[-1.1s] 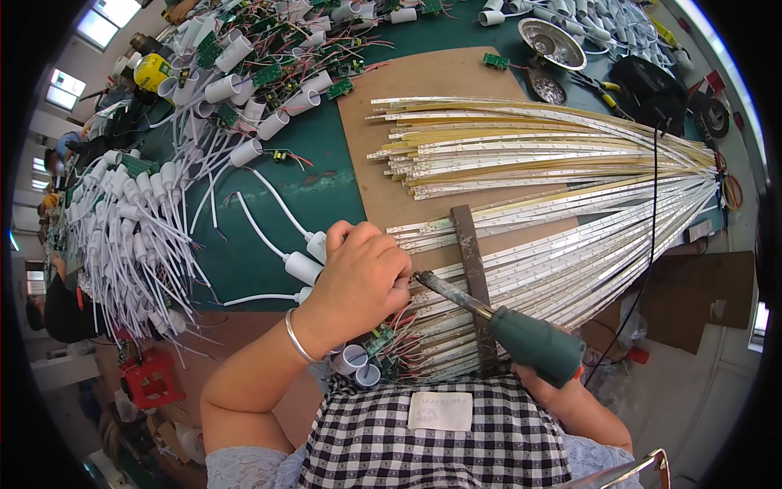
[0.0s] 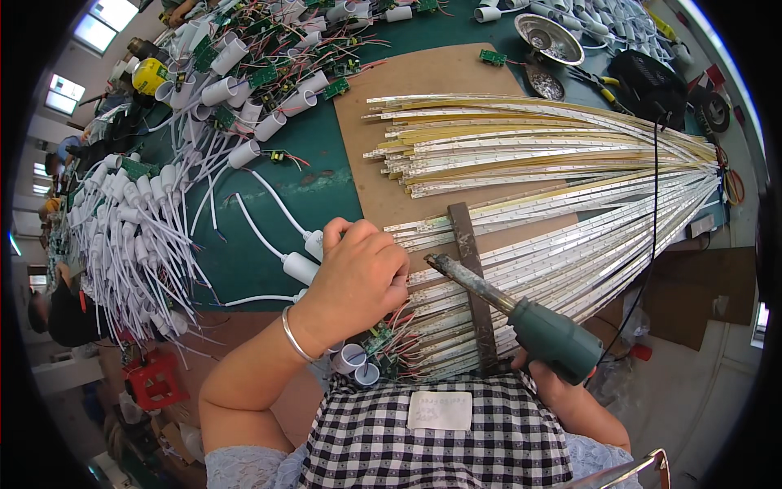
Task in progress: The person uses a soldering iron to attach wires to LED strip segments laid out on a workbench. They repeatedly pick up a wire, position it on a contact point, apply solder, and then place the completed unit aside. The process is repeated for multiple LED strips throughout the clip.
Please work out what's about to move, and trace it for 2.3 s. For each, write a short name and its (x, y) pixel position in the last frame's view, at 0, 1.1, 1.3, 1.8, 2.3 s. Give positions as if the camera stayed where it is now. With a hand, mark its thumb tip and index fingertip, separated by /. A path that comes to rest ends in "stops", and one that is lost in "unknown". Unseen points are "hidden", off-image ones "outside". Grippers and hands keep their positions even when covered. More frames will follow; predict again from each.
green-handled soldering iron: (535, 328) (542, 318) stops
left hand: (397, 278)/(396, 276) (380, 275)/(406, 261) (381, 276)/(400, 261) (390, 284)/(400, 272) (392, 273)/(396, 263)
right hand: (523, 361)/(519, 341) (532, 352)/(527, 325) stops

